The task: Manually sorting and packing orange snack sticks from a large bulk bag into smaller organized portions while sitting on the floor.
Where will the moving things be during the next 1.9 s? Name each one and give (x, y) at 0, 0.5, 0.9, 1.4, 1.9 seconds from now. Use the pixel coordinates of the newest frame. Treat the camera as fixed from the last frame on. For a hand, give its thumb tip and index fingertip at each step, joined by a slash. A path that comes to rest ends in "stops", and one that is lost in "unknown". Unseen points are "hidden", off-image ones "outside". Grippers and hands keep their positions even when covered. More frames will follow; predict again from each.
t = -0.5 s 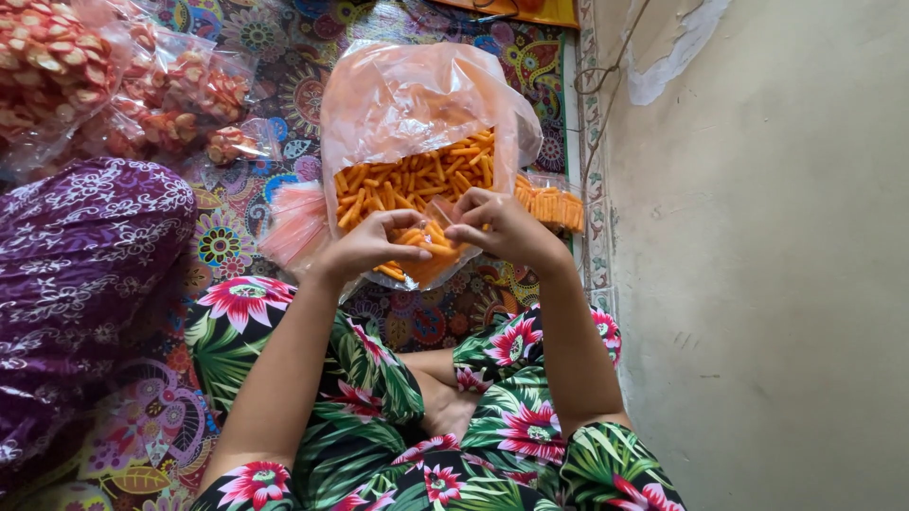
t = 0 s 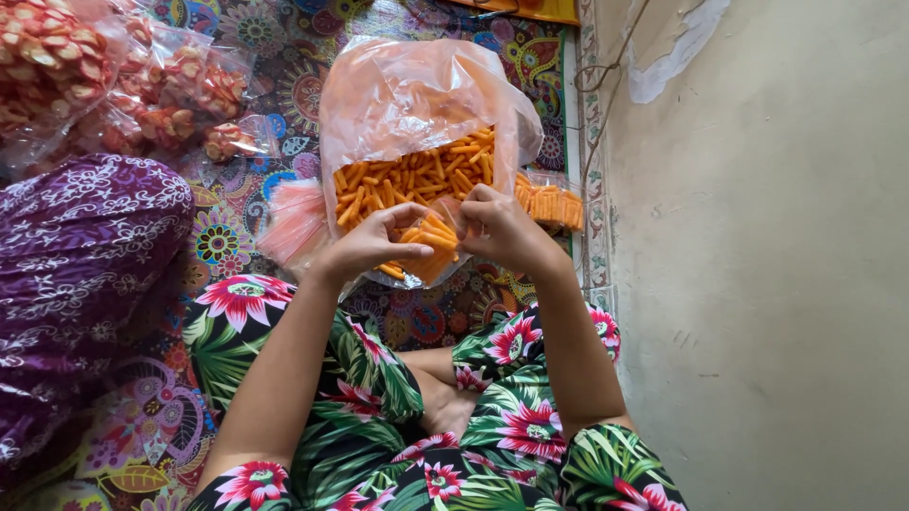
left hand: (432, 256)/(438, 223) (433, 238)/(436, 220) (442, 240)/(443, 217) (438, 236)/(434, 223) (427, 219)/(427, 212)
right hand: (459, 246)/(464, 243) (462, 223)/(464, 215) (454, 218)/(454, 213) (438, 228)/(438, 226) (459, 229)/(457, 229)

